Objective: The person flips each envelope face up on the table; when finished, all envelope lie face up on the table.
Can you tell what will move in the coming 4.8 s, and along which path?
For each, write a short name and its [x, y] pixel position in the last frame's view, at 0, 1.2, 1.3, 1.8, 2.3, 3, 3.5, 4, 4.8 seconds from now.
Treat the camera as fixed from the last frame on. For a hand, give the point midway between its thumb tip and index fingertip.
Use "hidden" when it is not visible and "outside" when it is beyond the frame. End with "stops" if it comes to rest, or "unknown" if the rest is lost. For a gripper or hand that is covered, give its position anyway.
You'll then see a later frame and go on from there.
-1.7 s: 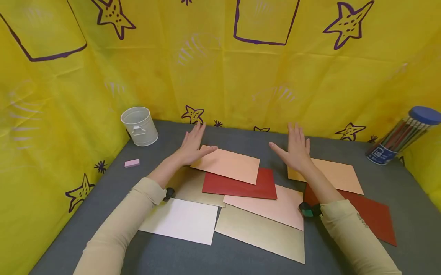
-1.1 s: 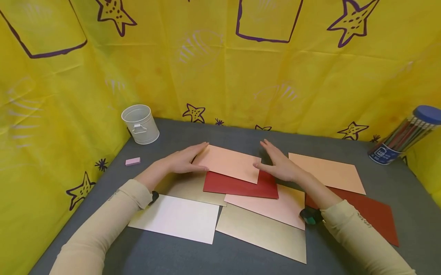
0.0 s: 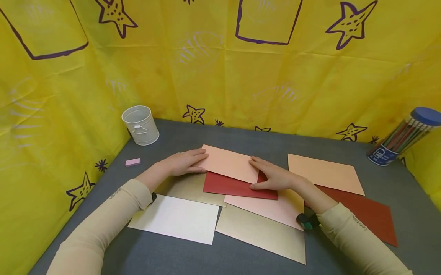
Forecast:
peach envelope: [227, 163] [230, 153] [230, 152] [229, 151] [212, 138] [195, 139] stops
left hand: [204, 163] [198, 150] [196, 149] [196, 156] [180, 143] [164, 143] [162, 142] [162, 144] [197, 157]
right hand: [248, 174] [255, 159] [256, 159] [252, 163] [236, 150] [217, 148] [216, 151] [217, 151] [251, 150]

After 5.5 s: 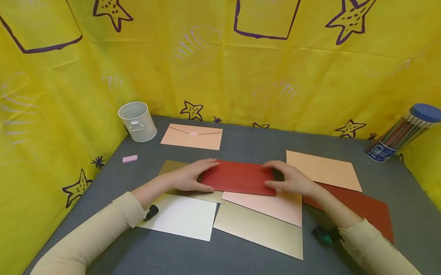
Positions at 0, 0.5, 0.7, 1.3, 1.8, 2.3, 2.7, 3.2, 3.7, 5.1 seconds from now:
red envelope: [238, 177] [238, 177] [238, 177] [239, 177] [240, 175] [241, 173] [243, 170] [245, 163] [246, 149] [255, 143]
right hand: [262, 176] [262, 183] [263, 183] [263, 185] [265, 181] [268, 180] [267, 176] [267, 172] [274, 160] [281, 150]

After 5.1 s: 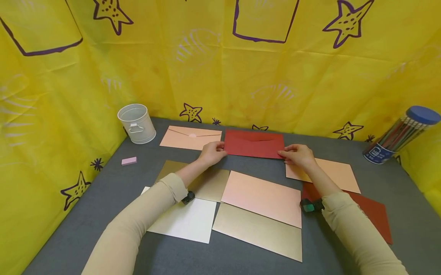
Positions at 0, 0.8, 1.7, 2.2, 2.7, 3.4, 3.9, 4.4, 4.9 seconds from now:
peach envelope: [327, 173] [327, 173] [327, 173] [327, 173] [327, 173] [318, 170] [318, 170] [318, 170] [325, 170]
left hand: [224, 148] [225, 149] [227, 153] [237, 156] [271, 169] [288, 172] [289, 174] [289, 175] [294, 172]
right hand: [280, 152] [280, 153] [281, 153] [294, 157] [319, 167] [338, 176] [338, 177] unknown

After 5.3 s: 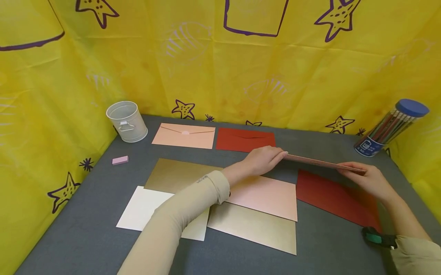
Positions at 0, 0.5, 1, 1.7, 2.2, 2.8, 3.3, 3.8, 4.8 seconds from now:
peach envelope: [320, 163] [315, 160] [310, 158] [312, 144] [312, 145] [312, 148] [310, 149] stops
left hand: [284, 158] [276, 151] [272, 148] [279, 150] [281, 152] [288, 157] [286, 157] [263, 160] [203, 188]
right hand: [340, 171] [335, 172] [333, 168] [338, 158] [340, 152] [342, 154] [340, 156] [335, 150] [237, 170]

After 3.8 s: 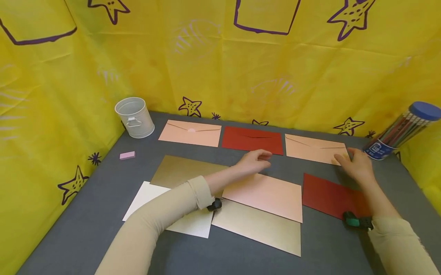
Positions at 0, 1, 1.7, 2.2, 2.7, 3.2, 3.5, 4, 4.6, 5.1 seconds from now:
left hand: [270, 160] [209, 187] [178, 178] [171, 175] [171, 175] [171, 177] [171, 178] [170, 180] [159, 175] [151, 165]
right hand: [343, 152] [244, 169] [216, 185] [215, 185] [214, 186] [213, 186] [212, 187] [212, 189] [211, 193] [211, 175]

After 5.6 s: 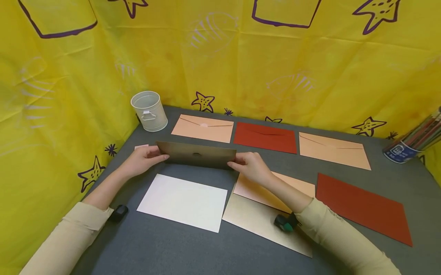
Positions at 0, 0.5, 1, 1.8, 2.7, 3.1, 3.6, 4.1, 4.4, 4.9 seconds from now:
left hand: [164, 157] [158, 152] [156, 153] [156, 153] [178, 153] [220, 173] [241, 184] [243, 186] stops
right hand: [227, 167] [221, 169] [219, 169] [218, 170] [229, 163] [262, 172] [289, 196] [294, 200] stops

